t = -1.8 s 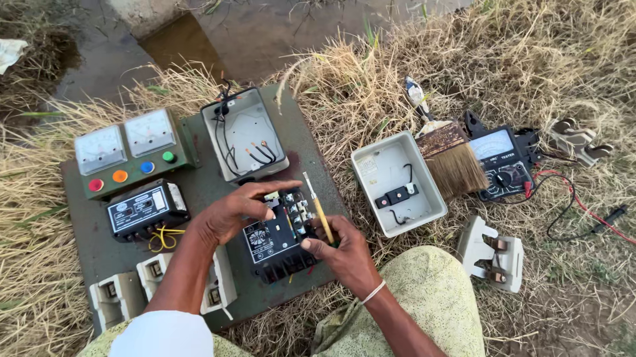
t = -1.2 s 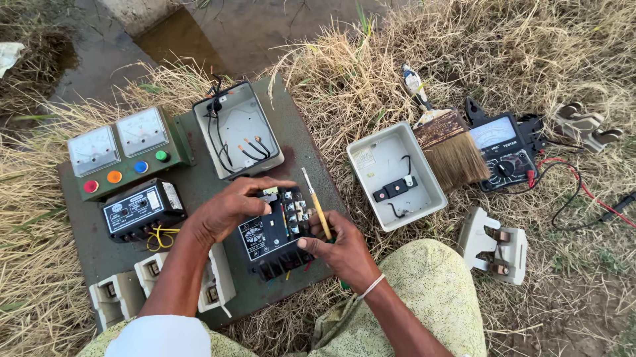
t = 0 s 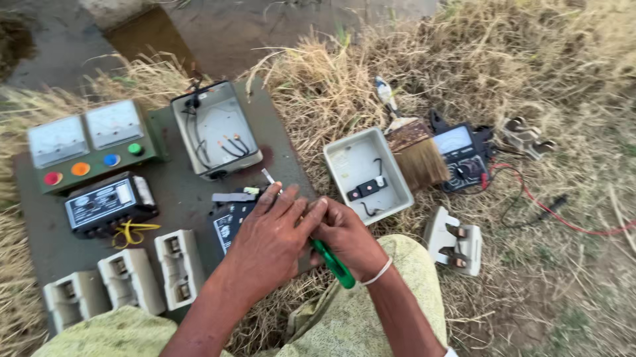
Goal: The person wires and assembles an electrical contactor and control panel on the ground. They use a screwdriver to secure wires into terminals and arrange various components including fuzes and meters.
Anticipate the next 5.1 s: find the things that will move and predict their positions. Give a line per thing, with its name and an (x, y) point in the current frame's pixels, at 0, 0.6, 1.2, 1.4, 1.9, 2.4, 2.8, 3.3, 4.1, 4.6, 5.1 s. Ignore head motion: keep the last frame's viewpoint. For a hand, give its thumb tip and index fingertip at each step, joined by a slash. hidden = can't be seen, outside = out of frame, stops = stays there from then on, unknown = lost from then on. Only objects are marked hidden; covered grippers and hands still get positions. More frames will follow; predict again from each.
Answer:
green-handled screwdriver: (314, 238) (352, 219) (302, 227) (306, 227) (296, 221) (266, 235) (252, 234) (218, 233) (216, 228) (219, 237) (219, 240)
black contactor block: (234, 224) (234, 224) (234, 224) (234, 224) (234, 224) (234, 224) (234, 224) (249, 228) stops
short black wire: (380, 164) (380, 164) (380, 164) (365, 175) (323, 209) (293, 228) (281, 230) (277, 225) (274, 229) stops
left hand: (299, 240)/(321, 199) (339, 217)/(346, 199) (322, 221)/(333, 228) (325, 221)/(335, 227) (309, 214)/(306, 207) (290, 234)/(291, 229) (286, 235)/(286, 233) (258, 250)/(202, 228) (251, 244)/(222, 218) (263, 247)/(197, 218) (265, 240)/(187, 221)
right hand: (306, 217)/(301, 217) (376, 171)/(381, 170) (370, 164)/(370, 160) (358, 175)/(364, 175) (324, 196)/(326, 204) (309, 218)/(304, 231) (291, 229)/(288, 221) (284, 228)/(286, 218) (282, 234)/(281, 224) stops

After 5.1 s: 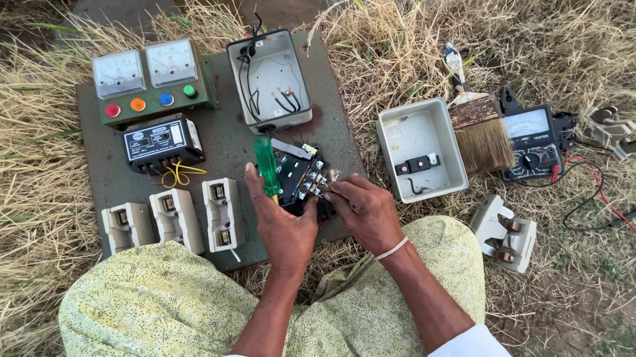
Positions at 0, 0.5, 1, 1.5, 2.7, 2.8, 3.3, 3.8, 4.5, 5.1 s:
green-handled screwdriver: (272, 191) (272, 192) (273, 192) (271, 193) (274, 192) (274, 191) (254, 188) (290, 126) (290, 133) (287, 136)
left hand: (314, 199)/(245, 168) (315, 198)/(247, 167) (318, 200)/(248, 166) (316, 200)/(253, 167) (315, 200)/(274, 170) (316, 202)/(266, 174) (266, 203)/(273, 198) (297, 174)/(299, 156) (302, 169)/(299, 154) (303, 169)/(300, 155)
right hand: (330, 198)/(332, 186) (329, 195)/(331, 183) (325, 192)/(329, 182) (325, 192)/(329, 181) (324, 193)/(325, 181) (324, 193)/(326, 180) (341, 176)/(340, 160) (279, 141)/(282, 32) (288, 140)/(261, 66) (290, 138)/(250, 71)

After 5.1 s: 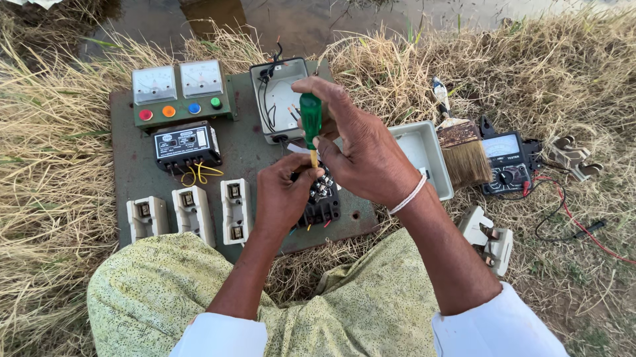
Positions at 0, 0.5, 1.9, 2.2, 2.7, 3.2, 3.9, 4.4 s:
green-handled screwdriver: (313, 139) (314, 144) hidden hidden (311, 160) (319, 159) (361, 135) (353, 183)
left hand: (319, 171)/(316, 160) (319, 206)/(306, 150) (315, 202)/(306, 150) (315, 201)/(306, 163) (327, 204)/(303, 153) stops
right hand: (321, 138)/(303, 80) (304, 115)/(302, 114) (301, 144)/(316, 131) (294, 148)/(313, 131) (304, 159)/(309, 132) (315, 162)/(322, 134) (377, 125)/(381, 90) (339, 191)/(341, 174)

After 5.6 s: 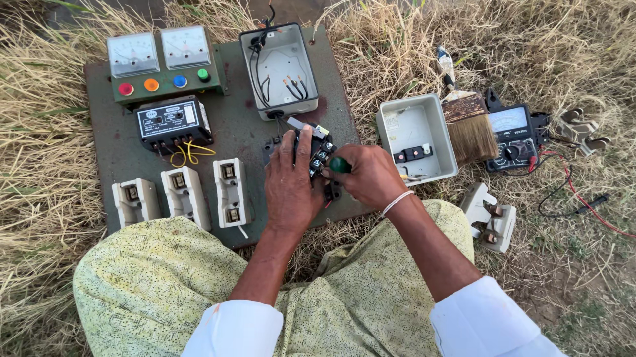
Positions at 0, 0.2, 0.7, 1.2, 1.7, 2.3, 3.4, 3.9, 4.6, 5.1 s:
green-handled screwdriver: (342, 166) (340, 166) (339, 165) (343, 168) (350, 170) (349, 171) (348, 172) (347, 176) (341, 181) (342, 183)
right hand: (325, 172)/(335, 173) (324, 172)/(335, 173) (324, 173)/(338, 177) (328, 170)/(330, 167) (338, 175)/(335, 168) (336, 173)/(336, 167) (335, 174)/(334, 164) (335, 178)/(333, 165) stops

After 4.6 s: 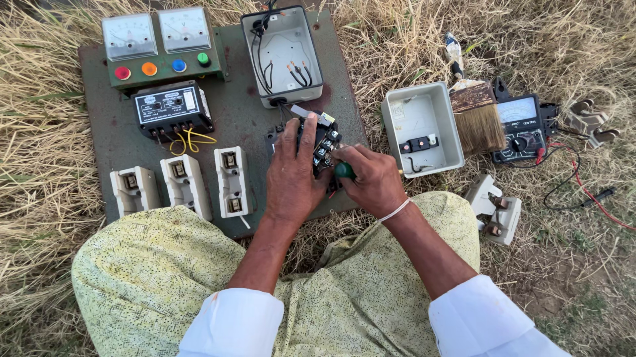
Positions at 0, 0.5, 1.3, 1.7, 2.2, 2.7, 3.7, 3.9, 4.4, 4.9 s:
green-handled screwdriver: (345, 172) (346, 173) (341, 174) (342, 173) (344, 172) (346, 171) (354, 163) (359, 165) (360, 160) (361, 160)

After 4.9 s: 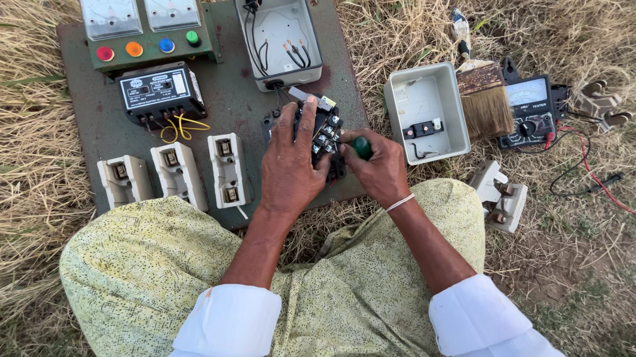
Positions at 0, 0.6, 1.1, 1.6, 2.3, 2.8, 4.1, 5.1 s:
green-handled screwdriver: (363, 148) (360, 150) (358, 150) (382, 134) (375, 103) (367, 99) (334, 112) (323, 109)
right hand: (341, 147)/(340, 140) (337, 149)/(339, 143) (335, 147)/(337, 142) (352, 131)/(355, 134) (435, 31)/(399, 65) (418, 35)/(377, 61) (319, 112)/(314, 51) (311, 114)/(299, 46)

